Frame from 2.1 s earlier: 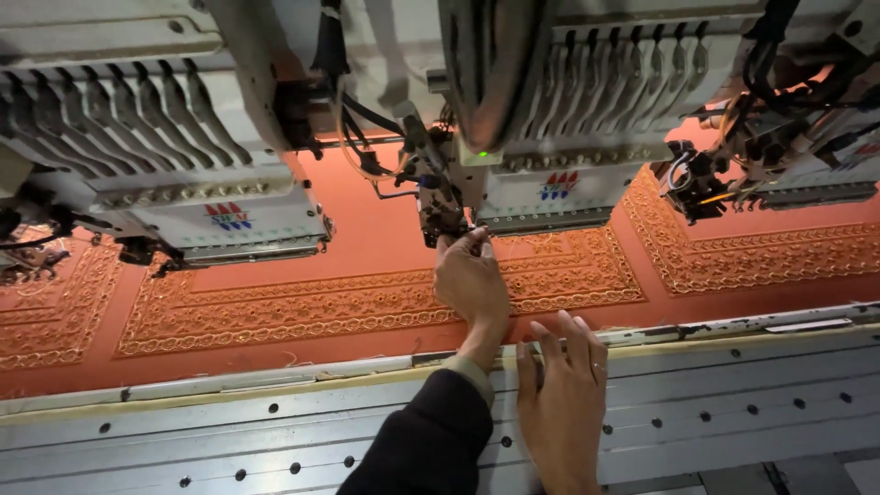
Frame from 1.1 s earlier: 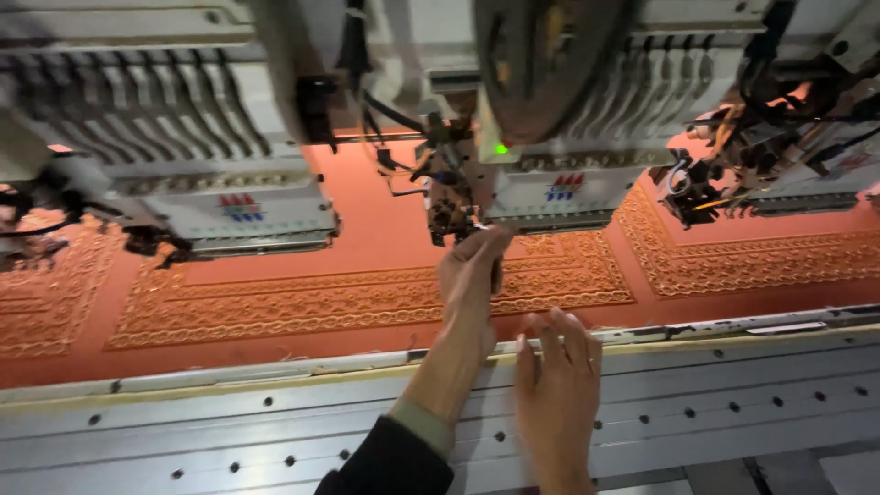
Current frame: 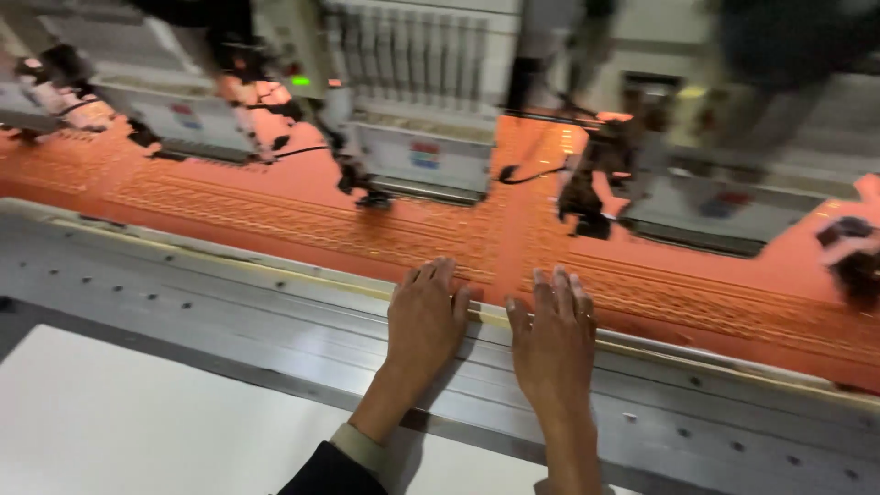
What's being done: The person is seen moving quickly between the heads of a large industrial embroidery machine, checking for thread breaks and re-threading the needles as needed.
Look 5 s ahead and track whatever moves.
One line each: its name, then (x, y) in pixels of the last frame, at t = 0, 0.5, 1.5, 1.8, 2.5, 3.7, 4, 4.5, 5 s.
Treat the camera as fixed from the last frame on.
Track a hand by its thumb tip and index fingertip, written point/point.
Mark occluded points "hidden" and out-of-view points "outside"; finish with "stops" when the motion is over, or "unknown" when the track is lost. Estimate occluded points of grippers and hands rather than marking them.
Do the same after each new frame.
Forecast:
left hand: (469, 287)/(452, 262) (495, 230)/(504, 217) (511, 234)/(511, 233) (513, 247)/(528, 244) (440, 254)/(469, 260) unknown
right hand: (512, 302)/(538, 276) (522, 292)/(539, 274) (548, 306)/(558, 291) (548, 304)/(557, 288) (547, 295)/(560, 281) unknown

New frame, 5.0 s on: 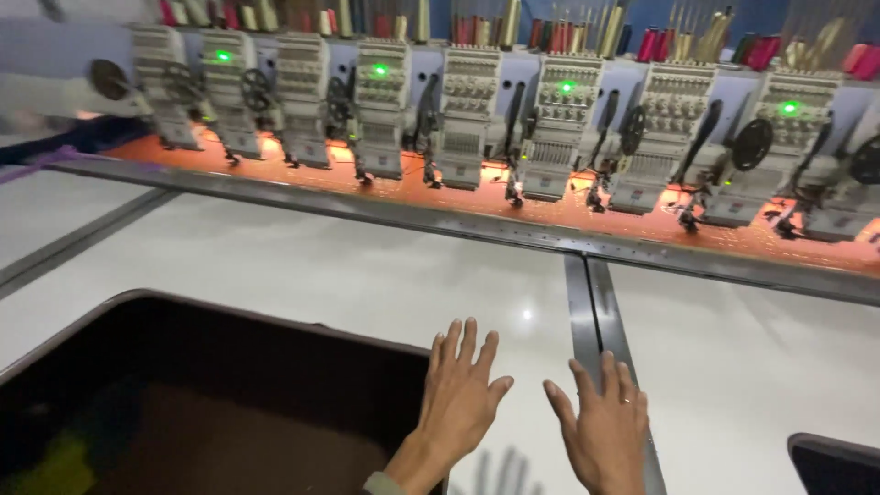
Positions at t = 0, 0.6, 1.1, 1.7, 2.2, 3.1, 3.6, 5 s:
left hand: (511, 379)/(494, 332) (527, 352)/(523, 319) (539, 284)/(536, 261) (551, 237)/(554, 239) (561, 241)/(557, 236) (560, 244)/(563, 241) (568, 243)/(569, 242) (577, 220)/(581, 226)
right hand: (550, 387)/(573, 363) (580, 384)/(608, 370) (558, 291)/(578, 281) (569, 256)/(575, 253) (573, 259)/(580, 258) (579, 263)/(584, 261) (579, 266)/(584, 264) (576, 261)/(564, 258)

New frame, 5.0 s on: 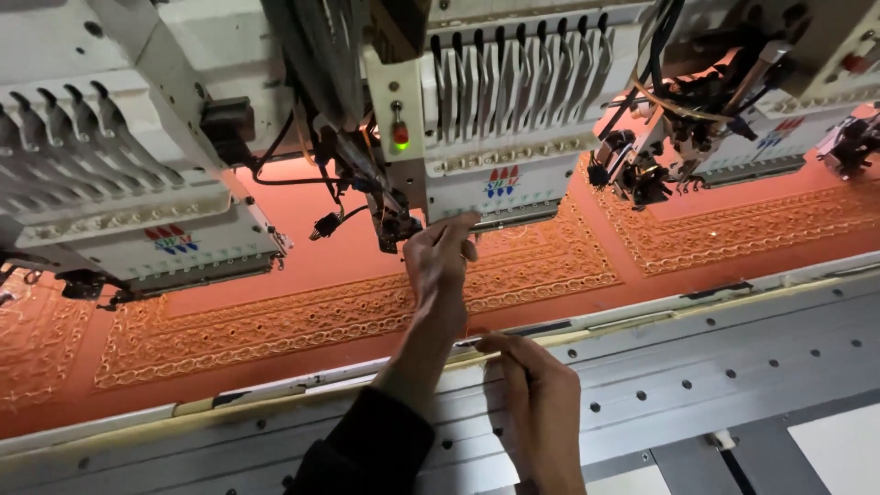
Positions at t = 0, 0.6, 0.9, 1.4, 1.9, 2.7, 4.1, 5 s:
thin gold embroidery thread: hidden hidden hidden hidden (196, 279) (209, 287) (195, 308) (189, 318)
left hand: (471, 215)/(486, 225) (268, 372)/(284, 357) (123, 429)/(141, 412) (114, 365)/(88, 392) (199, 280)/(205, 269) (214, 290)/(219, 281) (186, 332)/(190, 319) (183, 342)/(189, 327)
right hand: (509, 358)/(473, 352) (439, 406)/(406, 382) (249, 429)/(230, 395) (254, 400)/(239, 369) (292, 383)/(277, 353) (308, 378)/(289, 354) (204, 306)/(218, 299) (206, 311)/(199, 306)

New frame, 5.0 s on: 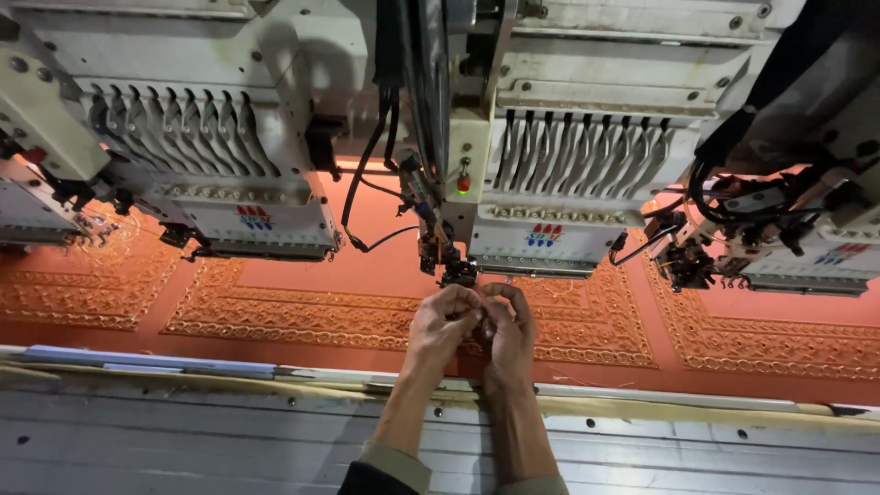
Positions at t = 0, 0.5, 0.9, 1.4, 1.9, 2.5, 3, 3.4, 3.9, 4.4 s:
thin gold embroidery thread: (481, 300) (482, 310) (502, 335) hidden hidden hidden hidden hidden hidden hidden
left hand: (480, 318)/(485, 307) (477, 345)/(480, 337) (470, 316)/(468, 333) (490, 266)/(504, 256) (573, 290)/(578, 283) (574, 291)/(586, 282) (587, 290)/(586, 284) (578, 287)/(591, 290) (614, 414)/(612, 418) (602, 275)/(613, 267)
right hand: (490, 297)/(485, 292) (491, 309)/(476, 307) (513, 343)/(497, 337) (507, 340)/(499, 346) (680, 367)/(662, 363) (670, 362)/(652, 356) (672, 361)/(653, 357) (670, 356)/(653, 353) (625, 383)/(598, 354) (627, 372)/(612, 383)

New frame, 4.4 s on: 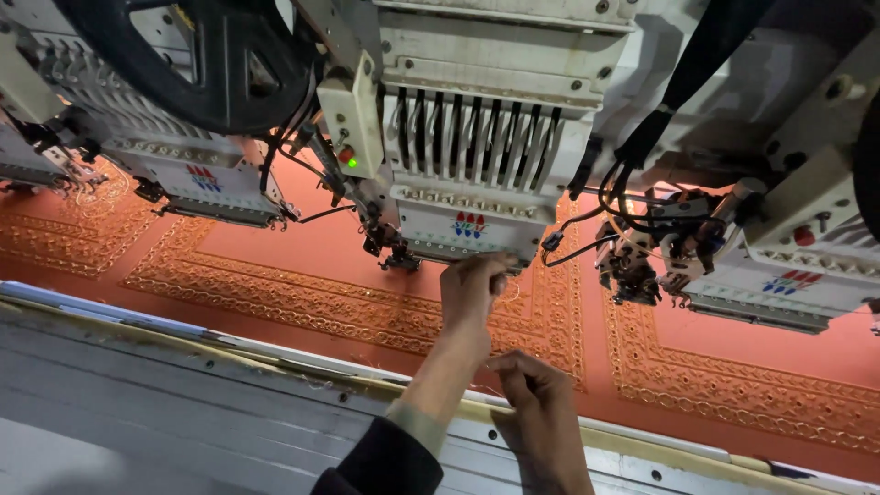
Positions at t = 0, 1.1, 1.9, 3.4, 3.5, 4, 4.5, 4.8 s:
left hand: (503, 269)/(515, 262) outside outside outside outside outside outside outside
right hand: (501, 368)/(482, 377) outside outside outside outside outside outside outside

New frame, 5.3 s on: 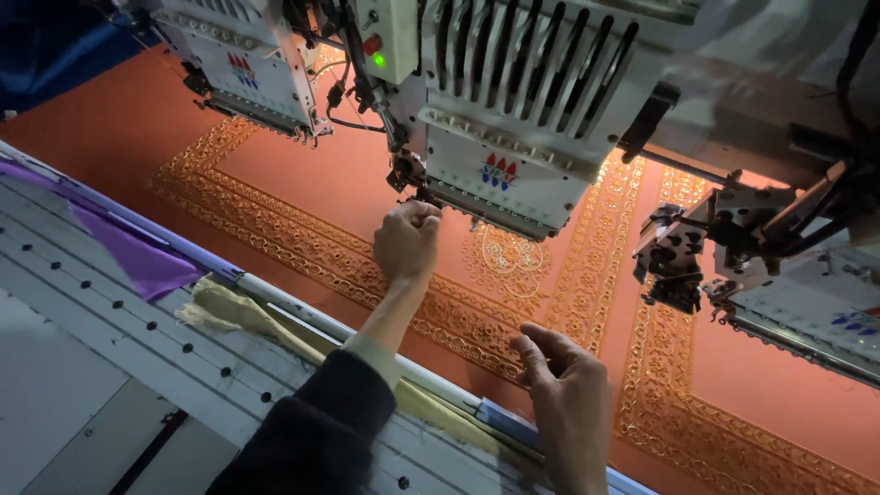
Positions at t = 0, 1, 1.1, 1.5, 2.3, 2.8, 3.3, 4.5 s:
left hand: (425, 222)/(440, 213) (488, 273)/(513, 265) (510, 321)/(565, 347) outside outside unknown
right hand: (514, 337)/(519, 327) (508, 331)/(494, 339) (510, 392)/(517, 425) outside outside unknown

